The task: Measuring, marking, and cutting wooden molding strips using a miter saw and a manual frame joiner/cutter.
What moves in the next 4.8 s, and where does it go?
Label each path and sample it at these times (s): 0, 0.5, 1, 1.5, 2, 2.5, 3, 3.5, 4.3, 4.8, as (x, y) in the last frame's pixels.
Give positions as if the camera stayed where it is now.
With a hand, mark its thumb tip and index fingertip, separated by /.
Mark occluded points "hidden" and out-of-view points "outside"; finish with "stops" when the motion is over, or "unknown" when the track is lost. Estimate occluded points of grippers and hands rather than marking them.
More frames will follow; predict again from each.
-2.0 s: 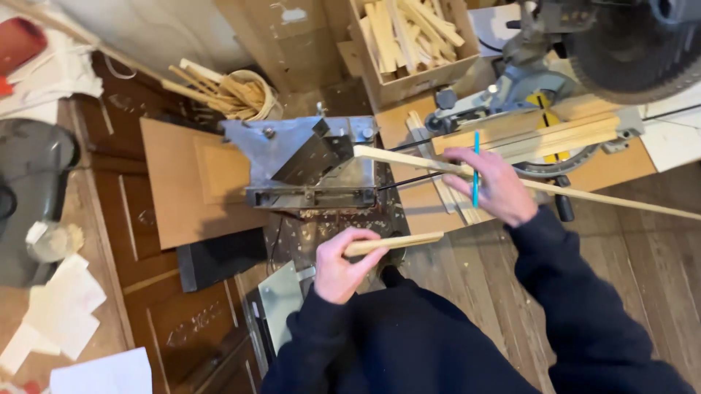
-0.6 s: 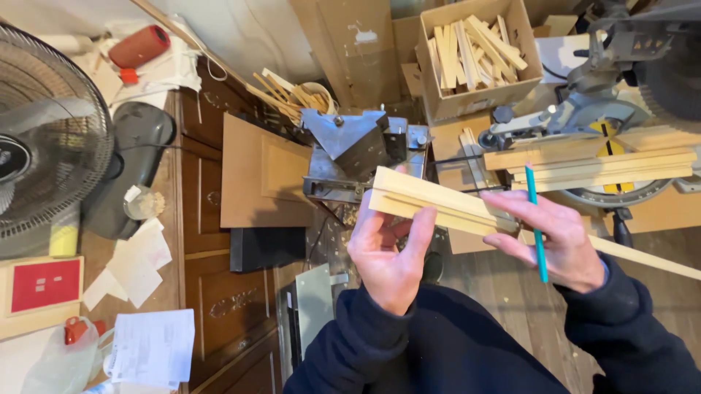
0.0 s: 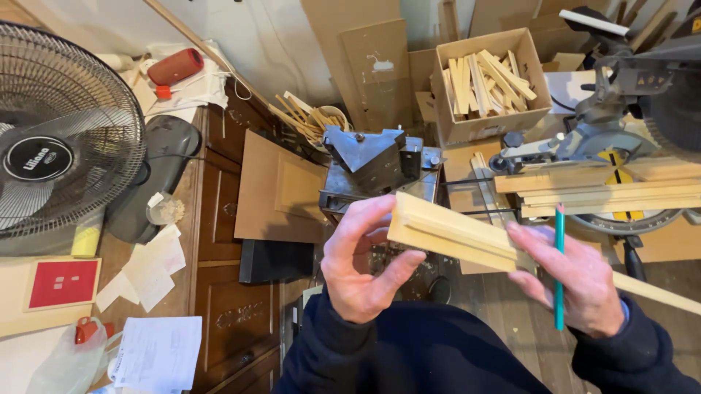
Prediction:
teal pencil: (560, 267) (547, 286) (551, 288) (552, 290) (546, 289) (549, 294) (555, 294) (552, 291) (561, 293) (563, 287)
long wooden molding strip: (580, 268) (571, 276) (570, 275) (570, 273) (569, 274) (575, 280) (578, 281) (572, 278) (581, 282) (640, 282)
short wooden molding template: (455, 245) (451, 254) (455, 255) (456, 257) (451, 254) (451, 261) (457, 262) (453, 259) (457, 258) (436, 261)
left hand: (418, 252)/(386, 197) (419, 263)/(390, 217) (419, 267)/(385, 221) (414, 261)/(401, 227) (410, 251)/(399, 232) (408, 262)/(386, 225) (414, 261)/(398, 228) (408, 257)/(393, 226) (431, 269)/(412, 218) (485, 287)/(485, 235)
right hand: (512, 276)/(518, 229) (507, 286)/(500, 253) (505, 283)/(502, 256) (504, 282)/(504, 258) (501, 280)/(499, 257) (505, 284)/(502, 260) (506, 284)/(506, 259) (507, 283)/(504, 256) (511, 285)/(510, 256) (515, 287)/(516, 249)

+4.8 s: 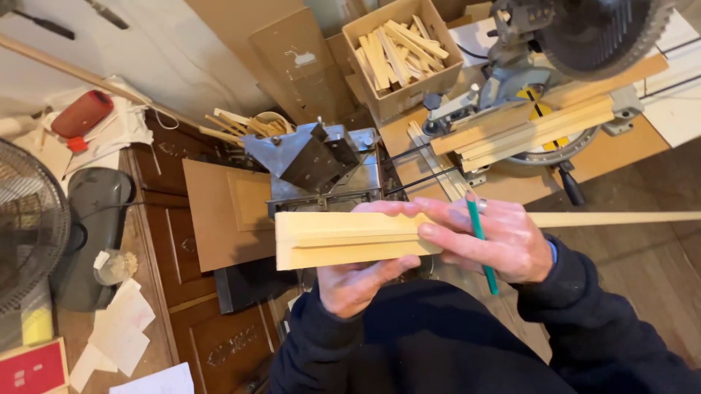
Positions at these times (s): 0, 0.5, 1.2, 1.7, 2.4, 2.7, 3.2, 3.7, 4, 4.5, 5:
teal pencil: (482, 243) (508, 239) (498, 249) (364, 256) (555, 251) (492, 246) (490, 248) (489, 247) (559, 247) (542, 168) (541, 126)
long wooden molding strip: (542, 220) (540, 210) (523, 226) (405, 236) (498, 208) (504, 205) (500, 205) (501, 205) (503, 202) (498, 167) (497, 127)
short wooden molding template: (361, 253) (358, 247) (360, 247) (318, 282) (349, 234) (336, 230) (335, 231) (337, 230) (337, 225) (346, 175) (414, 183)
left hand: (413, 264)/(399, 214) (395, 249)/(364, 208) (411, 254)/(386, 216) (416, 265)/(405, 231) (381, 241)/(360, 210) (356, 229)/(335, 200) (356, 232)/(333, 202) (358, 229)/(336, 199) (360, 229)/(337, 196) (377, 183)/(356, 156) (415, 186)/(408, 180)
right hand: (445, 254)/(429, 220) (452, 238)/(453, 214) (440, 246)/(443, 223) (331, 305)/(286, 263) (553, 253)/(499, 207) (478, 235)/(462, 223) (471, 239)/(463, 226) (471, 239)/(461, 225) (517, 235)/(501, 216) (509, 183)/(507, 158) (513, 141)/(509, 109)

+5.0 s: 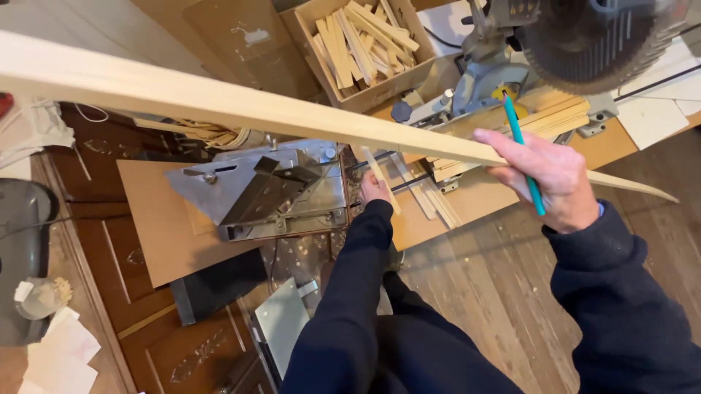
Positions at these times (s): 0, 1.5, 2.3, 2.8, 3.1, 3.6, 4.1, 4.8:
teal pencil: (524, 153) (414, 189) (431, 187) (399, 203) (380, 212) (349, 228) (344, 229) (325, 194)
long wooden molding strip: (471, 151) (358, 199) (392, 189) (381, 181) (387, 181) (368, 186) (371, 183) (395, 169)
short wooden molding template: (380, 178) (355, 185) stops
left hand: (382, 181)/(374, 174) (218, 229)/(222, 215) (240, 224)/(242, 209) (236, 220)/(237, 207) (233, 220)/(241, 205) (240, 218)/(241, 206) (240, 220)/(241, 207) (245, 224)/(246, 214)
right hand: (489, 167)/(486, 131) (395, 201)/(407, 197) (411, 198)/(424, 191) (349, 212)/(355, 201) (360, 215)/(365, 204) (347, 219)/(343, 210) (343, 214)/(337, 202) (313, 210)/(313, 198)

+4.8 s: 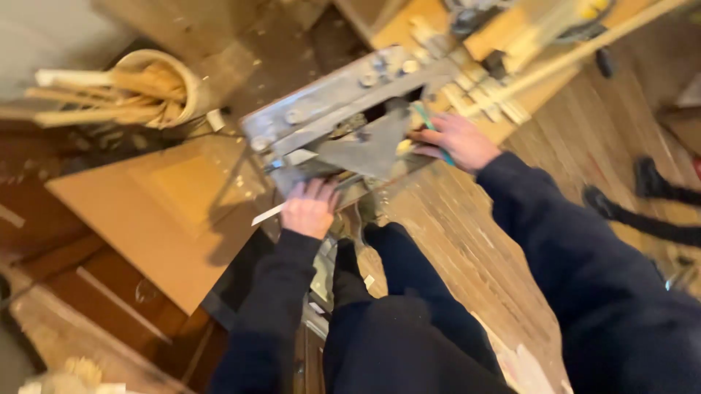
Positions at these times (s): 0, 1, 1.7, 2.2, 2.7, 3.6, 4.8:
teal pencil: (434, 134) (555, 139) (581, 170) (447, 116) (451, 103) (447, 129) (447, 133)
long wooden molding strip: (537, 74) (591, 96) (587, 74) stops
short mitered wooden molding piece: hidden (319, 200) (308, 194) stops
right hand: (422, 157)/(416, 143) (521, 144)/(524, 137) (534, 147)/(548, 148) (433, 109)/(439, 114) (434, 115)/(437, 108) (435, 114)/(439, 115) (435, 114)/(438, 115)

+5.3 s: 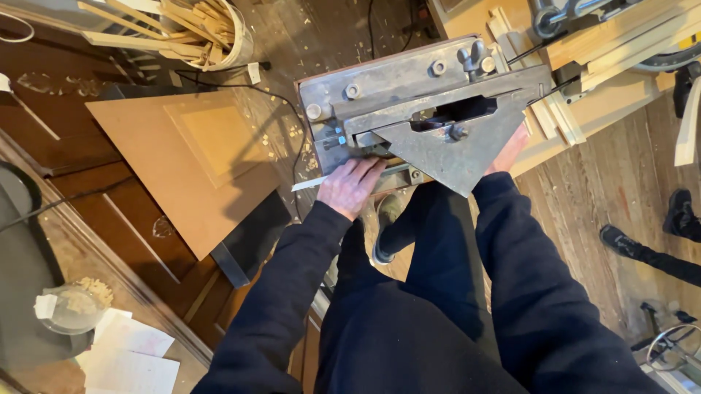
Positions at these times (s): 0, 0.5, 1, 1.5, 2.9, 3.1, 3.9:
teal pencil: (504, 133) (505, 130) (510, 128) hidden (498, 125) (499, 110) (534, 194)
short mitered wooden molding piece: (343, 174) (344, 172) (349, 173) (347, 172) (340, 176) (330, 173) (318, 208)
left hand: (369, 181)/(383, 160) (370, 180)/(383, 159) (373, 180)/(387, 157) (371, 179)/(387, 157) (375, 178)/(378, 160) (370, 175)/(367, 156) (338, 215)/(346, 201)
right hand: (488, 121)/(495, 115) (510, 117)/(502, 109) (495, 113)/(503, 111) (523, 115)/(504, 106) (493, 111)/(494, 112) (493, 105)/(497, 98) (506, 188)/(517, 182)

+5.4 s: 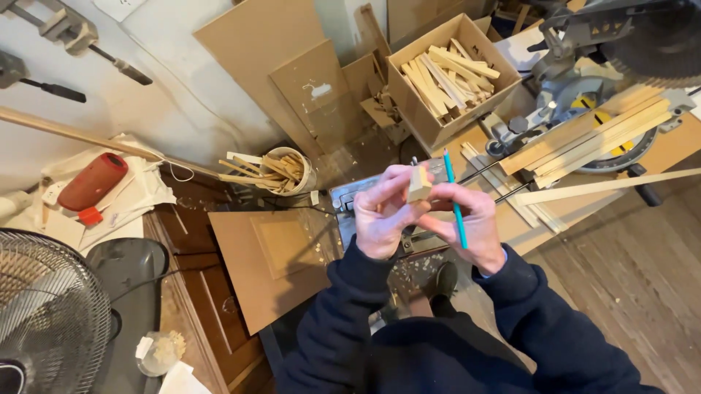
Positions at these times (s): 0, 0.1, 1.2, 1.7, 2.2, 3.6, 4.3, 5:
teal pencil: (456, 199) (450, 197) (492, 252) (513, 212) hidden (499, 206) hidden hidden
short wooden molding template: (423, 183) (411, 183) (429, 232) (523, 183) hidden (505, 162) stops
short mitered wooden molding piece: (415, 183) (403, 182) (287, 274) (351, 246) (354, 241) (371, 241) stops
left hand: (424, 207)/(414, 172) (418, 210)/(407, 175) (289, 286)/(291, 262) (368, 249)/(377, 231) (379, 243)/(384, 230) (395, 244)/(398, 230) (395, 244)/(398, 237) (395, 244)/(398, 237)
right hand: (418, 214)/(424, 193) (412, 218)/(417, 196) (443, 263)/(449, 237) (506, 205)/(506, 203) (509, 201)/(507, 201) (493, 199)/(496, 188) (497, 190)/(492, 181) (511, 191)/(493, 183)

